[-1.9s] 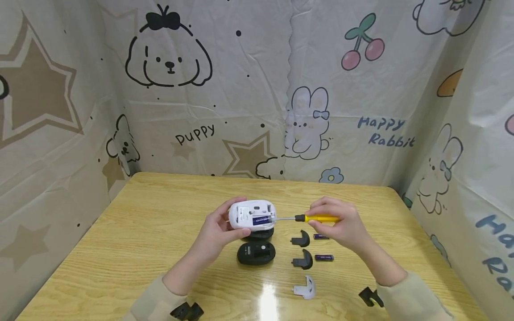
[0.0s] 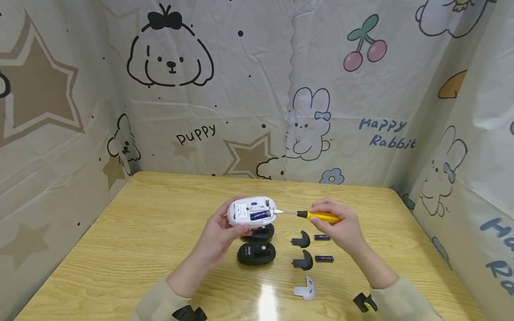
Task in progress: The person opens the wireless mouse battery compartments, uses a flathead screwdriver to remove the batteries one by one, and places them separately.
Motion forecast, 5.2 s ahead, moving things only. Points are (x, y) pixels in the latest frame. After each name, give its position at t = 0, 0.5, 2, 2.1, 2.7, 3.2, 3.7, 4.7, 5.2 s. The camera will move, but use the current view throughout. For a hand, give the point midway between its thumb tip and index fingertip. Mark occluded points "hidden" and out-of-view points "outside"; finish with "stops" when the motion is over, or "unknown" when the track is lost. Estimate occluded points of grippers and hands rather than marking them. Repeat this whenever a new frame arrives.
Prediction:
white wireless mouse: (251, 211) (252, 215) (263, 225) (262, 225) (256, 223) (254, 224) stops
yellow-handled flathead screwdriver: (308, 215) (306, 216) (300, 216) (302, 215) (317, 210) (325, 208) (331, 209) (334, 216) (334, 217)
dark purple AA battery: (259, 215) (260, 219) (273, 228) (272, 228) (265, 226) (263, 226) stops
left hand: (247, 210) (247, 213) (258, 222) (258, 222) (252, 220) (249, 220) stops
right hand: (308, 216) (304, 217) (300, 216) (302, 215) (316, 209) (325, 208) (331, 208) (333, 215) (332, 215)

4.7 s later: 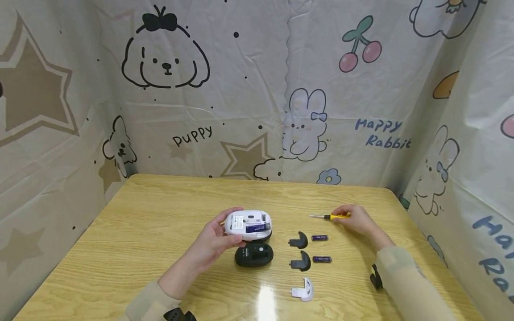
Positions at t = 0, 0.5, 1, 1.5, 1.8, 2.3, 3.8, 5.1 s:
white wireless mouse: (248, 225) (248, 224) (249, 223) (248, 221) (247, 221) (247, 220) (258, 225) (251, 241)
dark purple AA battery: (258, 227) (258, 226) (258, 226) (258, 224) (257, 224) (257, 221) (269, 231) (301, 240)
left hand: (243, 221) (244, 221) (244, 219) (243, 218) (243, 218) (243, 217) (253, 222) (246, 239)
right hand: (330, 215) (330, 215) (331, 212) (331, 198) (328, 193) (320, 194) (273, 229) (304, 239)

